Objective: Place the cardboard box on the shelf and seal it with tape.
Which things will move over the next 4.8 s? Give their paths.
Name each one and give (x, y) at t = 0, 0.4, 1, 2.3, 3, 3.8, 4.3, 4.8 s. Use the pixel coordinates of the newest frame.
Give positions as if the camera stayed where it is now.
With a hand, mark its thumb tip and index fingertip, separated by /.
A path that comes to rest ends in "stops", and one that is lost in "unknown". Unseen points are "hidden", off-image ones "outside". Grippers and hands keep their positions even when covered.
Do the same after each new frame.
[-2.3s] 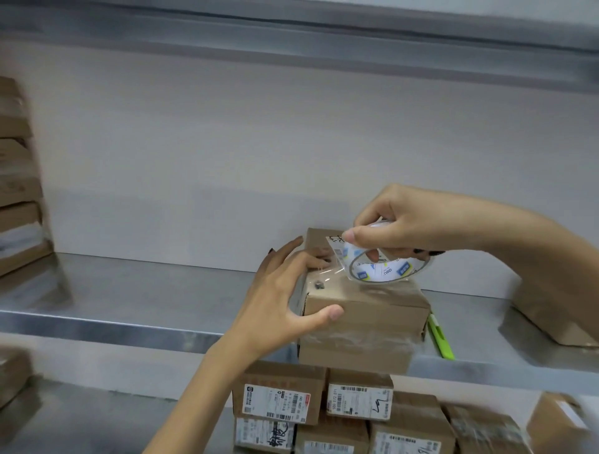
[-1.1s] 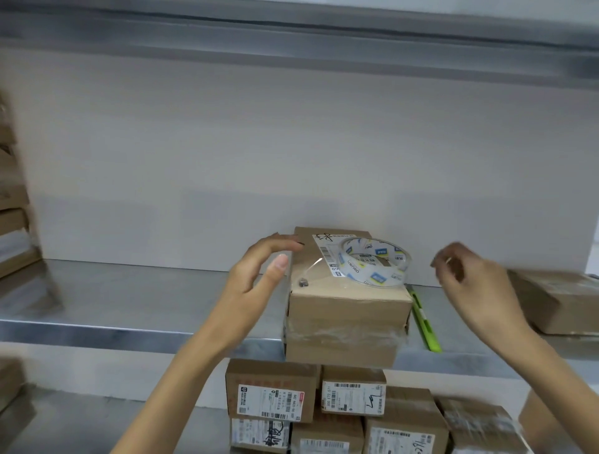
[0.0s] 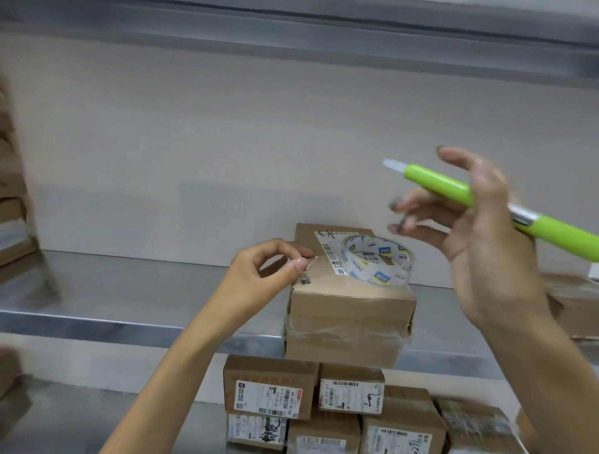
green utility knife: (501, 210) (399, 227) (361, 202) (395, 267) (379, 278) (387, 257) (442, 217) (447, 317)
right hand: (470, 159)/(429, 157) (347, 191)/(336, 198) (312, 222)/(330, 243) (327, 229)/(346, 245) (318, 250)/(335, 264) (321, 236)/(336, 255) (377, 188)/(378, 213) (432, 297)/(409, 286)

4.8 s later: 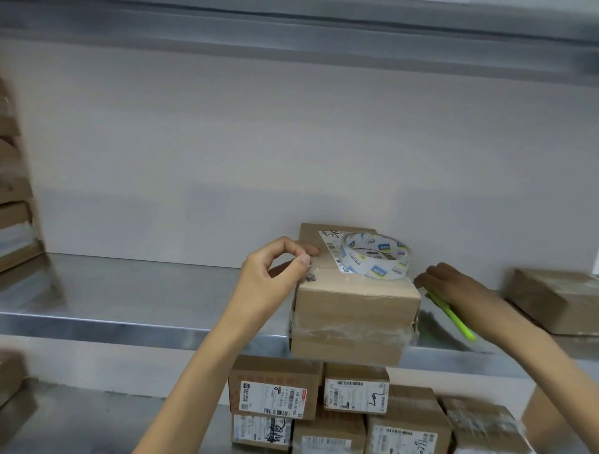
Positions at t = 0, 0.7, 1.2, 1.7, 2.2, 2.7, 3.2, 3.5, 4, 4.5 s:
roll of clear tape: (376, 256) (357, 258) (367, 256) (364, 258) (417, 238) (407, 246) (416, 243) (450, 252) (461, 241) (458, 209)
green utility knife: (451, 315) (452, 330) stops
left hand: (304, 256)/(306, 267) (305, 251)/(313, 269) (317, 253)/(318, 269) (332, 261)/(327, 263) (334, 255)/(337, 269) (344, 262)/(350, 265) (341, 268)/(336, 259) (390, 251)/(381, 229) (418, 218)/(413, 220) (398, 207)/(394, 215)
right hand: (436, 295)/(413, 285) (330, 257)/(321, 246) (328, 261)/(332, 263) (333, 258)/(338, 262) (391, 229)/(389, 233) (377, 236)/(378, 239) (385, 233)/(383, 232) (414, 240)/(413, 240) (425, 222)/(421, 212) (419, 216)/(421, 172)

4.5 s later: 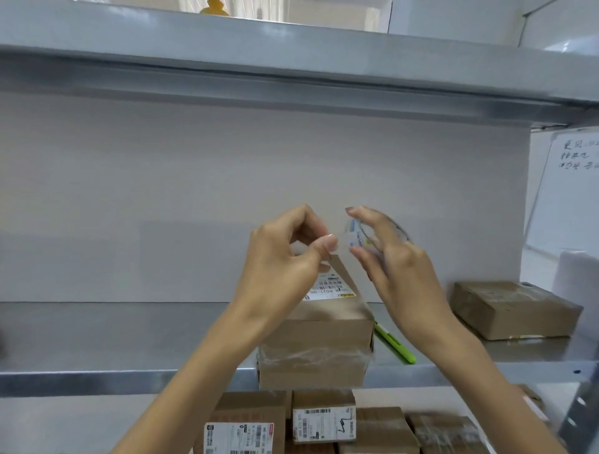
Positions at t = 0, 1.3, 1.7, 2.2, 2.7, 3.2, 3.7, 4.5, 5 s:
larger cardboard box with handwritten label: (316, 320) (316, 320) (316, 320) (316, 320) (316, 320) (316, 320) (316, 320) (323, 321) (309, 307)
roll of clear tape: (376, 238) (329, 248) (334, 254) (337, 256) (365, 245) (401, 312) (387, 310) stops
left hand: (328, 238)/(323, 246) (308, 241)/(302, 243) (320, 250)/(314, 256) (320, 249)/(303, 237) (299, 247)/(285, 234) (267, 270)/(281, 262) (269, 283)/(288, 278) (275, 287)/(295, 281) (261, 295)/(271, 273)
right hand: (349, 244)/(346, 207) (315, 240)/(320, 235) (333, 246)/(341, 240) (344, 247)/(360, 246) (408, 226)/(408, 220) (402, 325)/(391, 314) (240, 348)/(241, 304) (342, 325)/(343, 294) (312, 308)/(305, 262)

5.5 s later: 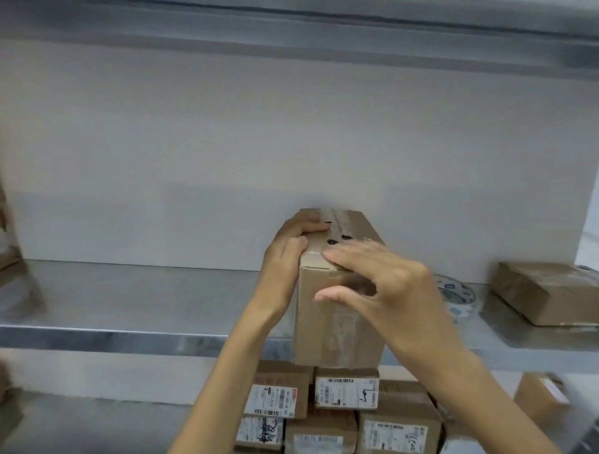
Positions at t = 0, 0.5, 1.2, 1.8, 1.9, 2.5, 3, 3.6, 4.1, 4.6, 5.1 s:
larger cardboard box with handwritten label: (339, 288) (340, 288) (347, 288) (346, 286) (344, 284) (330, 287) (320, 276) (329, 298) (335, 296) (374, 324) outside
left hand: (305, 240)/(332, 231) (296, 240)/(318, 225) (298, 253)/(318, 233) (292, 269)/(310, 242) (290, 278)/(301, 245) (306, 245)/(330, 237) (283, 268)/(297, 229) (293, 257)/(305, 230) (295, 261)/(315, 271) (335, 300)/(276, 259) outside
right hand: (317, 296)/(325, 253) (365, 279)/(382, 232) (309, 298)/(313, 270) (363, 275)/(388, 226) (328, 279)/(339, 225) (308, 293)/(352, 246) (333, 291)/(349, 223) (314, 307)/(337, 263) (382, 268)/(377, 254) (445, 303)/(446, 265) outside

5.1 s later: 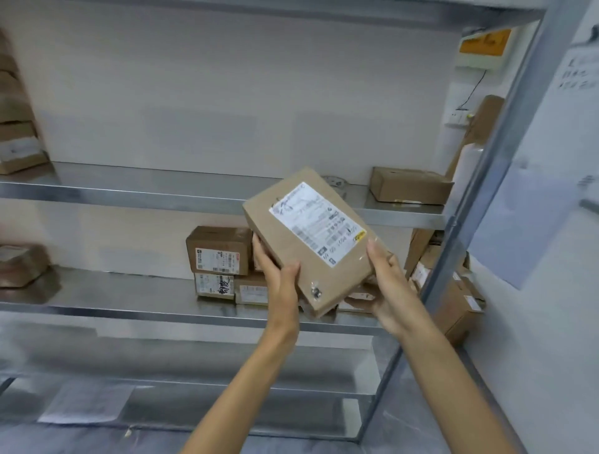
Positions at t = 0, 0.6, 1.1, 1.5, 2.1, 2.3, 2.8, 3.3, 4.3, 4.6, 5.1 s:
larger cardboard box with handwritten label: (314, 242) (361, 276) (351, 262) (343, 260) (331, 260) stops
smaller flat cardboard box: (410, 186) (410, 186) (410, 186) (410, 186) (410, 186) (410, 186) (410, 186) (410, 186) (402, 189) (400, 187) (352, 148)
left hand: (300, 259)/(257, 228) (338, 286)/(341, 286) (334, 282)/(328, 274) (327, 279)/(327, 274) (314, 278)/(315, 272) (312, 277)/(314, 274) (314, 269)/(318, 267) (340, 247)/(349, 245) (388, 176)/(373, 171) (391, 179)/(388, 173) (315, 152)/(328, 135)
right hand: (367, 242)/(363, 245) (394, 274)/(401, 256) (380, 252)/(377, 237) (370, 250)/(367, 246) (357, 248)/(358, 233) (357, 241)/(364, 230) (361, 248)/(367, 232) (386, 246)/(377, 243) (433, 179)/(460, 169) (432, 179)/(454, 171) (384, 151)/(399, 130)

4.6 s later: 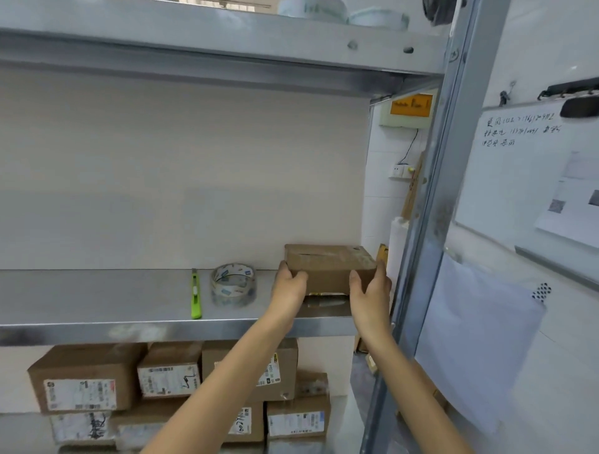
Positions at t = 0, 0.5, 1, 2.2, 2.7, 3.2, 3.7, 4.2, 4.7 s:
smaller flat cardboard box: (328, 269) (249, 230) (76, 268) (93, 268) (92, 251) (102, 271) (93, 253) (92, 239) (85, 239)
left hand: (302, 273)/(301, 261) (182, 250)/(203, 225) outside outside/(3, 266) outside/(10, 240) (0, 261)/(21, 259) outside outside outside
right hand: (353, 269)/(381, 256) (276, 247)/(296, 215) (69, 283)/(102, 247) (120, 265)/(119, 243) (112, 278)/(111, 226) (123, 283)/(127, 241) (124, 281)/(102, 238) (113, 263)/(107, 222) (118, 276)/(98, 234)

